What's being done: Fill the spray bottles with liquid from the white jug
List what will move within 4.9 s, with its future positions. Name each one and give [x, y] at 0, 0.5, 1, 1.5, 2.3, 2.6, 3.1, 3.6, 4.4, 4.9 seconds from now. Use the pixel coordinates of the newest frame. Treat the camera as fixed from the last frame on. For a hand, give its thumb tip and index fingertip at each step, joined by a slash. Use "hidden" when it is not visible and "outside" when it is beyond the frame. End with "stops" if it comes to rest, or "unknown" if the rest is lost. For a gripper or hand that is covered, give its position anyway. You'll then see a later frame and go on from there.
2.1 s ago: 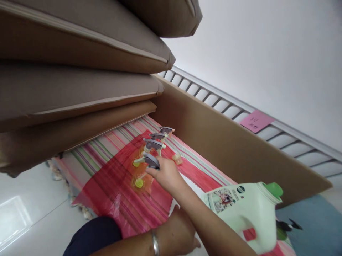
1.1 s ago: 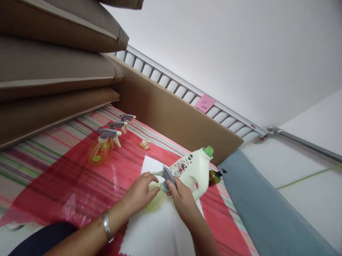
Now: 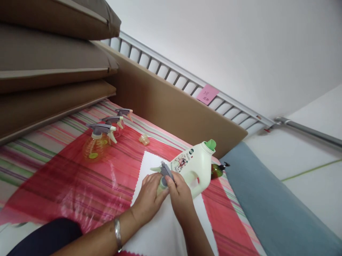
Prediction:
yellow translucent spray bottle body: [160, 188] [157, 186] [158, 192] [157, 194] [164, 192] [162, 192] [160, 192] [160, 192] [160, 192] [159, 212]
grey and pale green trigger spray head: [166, 172] [166, 174] [167, 173] [167, 173] [174, 171] [170, 174] [169, 179] [170, 185] [197, 167] [154, 164]
left hand: [168, 187]/[167, 178] [167, 187]/[164, 182] [162, 183]/[163, 184] [160, 181]/[163, 178] [168, 204]/[164, 176] [163, 199]/[164, 180] [161, 198]/[167, 180] unknown
right hand: [168, 176]/[164, 172] [169, 178]/[164, 175] [169, 178]/[164, 178] [169, 177]/[164, 178] [176, 173]/[173, 180] [172, 177]/[166, 176] [166, 187]/[170, 169] [168, 186]/[173, 166] [198, 173]/[203, 161] [157, 165]/[159, 161]

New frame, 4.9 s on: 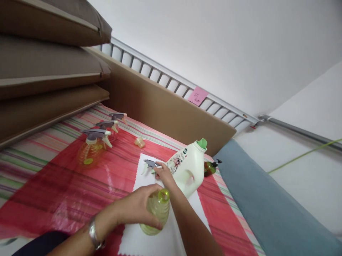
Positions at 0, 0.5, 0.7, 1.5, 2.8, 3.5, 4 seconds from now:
yellow translucent spray bottle body: [156, 211] [158, 208] [159, 199] [157, 189] [158, 192] stops
white jug with green spout: [188, 169] [188, 169] [188, 169] [208, 189] [231, 241] [235, 242] [238, 243]
left hand: [161, 229]/[167, 198] [163, 225]/[167, 197] [162, 215]/[165, 190] [160, 201]/[159, 179] [162, 206]/[161, 181] stops
right hand: [153, 167]/[155, 163] [176, 181]/[174, 177] [207, 186]/[209, 182] [218, 181]/[218, 186] [231, 226]/[235, 218] [233, 224]/[239, 218] [233, 223]/[241, 216]

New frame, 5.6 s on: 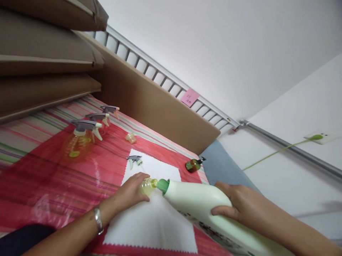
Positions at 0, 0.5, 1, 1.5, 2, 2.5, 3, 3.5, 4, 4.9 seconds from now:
yellow translucent spray bottle body: [148, 186] [148, 186] [148, 186] [148, 186] [146, 184] [137, 178] [143, 183] stops
grey and pale green trigger spray head: [135, 159] [135, 159] [135, 159] [135, 159] [135, 159] [135, 159] [135, 159] [135, 159] [134, 159] [164, 165]
white jug with green spout: [211, 215] [211, 215] [212, 215] [212, 215] [204, 216] [186, 180] [171, 158] stops
left hand: [148, 199]/[151, 177] [149, 200]/[151, 177] [148, 200]/[151, 178] [148, 200]/[151, 178] [148, 197]/[149, 175] [144, 179]/[143, 165] [145, 192]/[146, 172] [145, 194]/[146, 174] stops
right hand: [212, 207]/[218, 199] [211, 207]/[217, 198] [211, 207]/[218, 199] [211, 207]/[217, 199] [207, 210]/[210, 206] [197, 175]/[198, 179] [174, 158]/[176, 162] [171, 160]/[171, 158] [139, 160]/[140, 159] [161, 167]/[165, 162]

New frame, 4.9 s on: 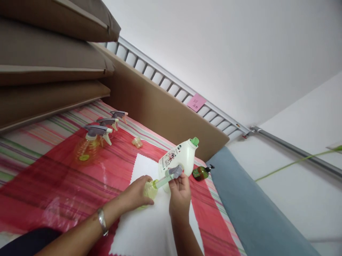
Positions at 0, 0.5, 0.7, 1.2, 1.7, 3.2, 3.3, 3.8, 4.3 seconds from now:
yellow translucent spray bottle body: [149, 192] [149, 191] [149, 191] [149, 191] [144, 199] [148, 194] [147, 196] [146, 196] [144, 196]
grey and pale green trigger spray head: [173, 174] [163, 182] [161, 182] [160, 181] [159, 179] stops
left hand: [152, 203]/[153, 183] [153, 205]/[153, 183] [153, 205]/[153, 183] [152, 207]/[155, 181] [167, 191]/[175, 175] [165, 180]/[171, 176] [164, 181]/[170, 176] stops
right hand: [171, 176]/[174, 170] [160, 185]/[163, 178] [159, 186]/[160, 177] [157, 185]/[158, 177] [156, 184]/[156, 177] [156, 184]/[157, 174] [155, 185]/[156, 174] stops

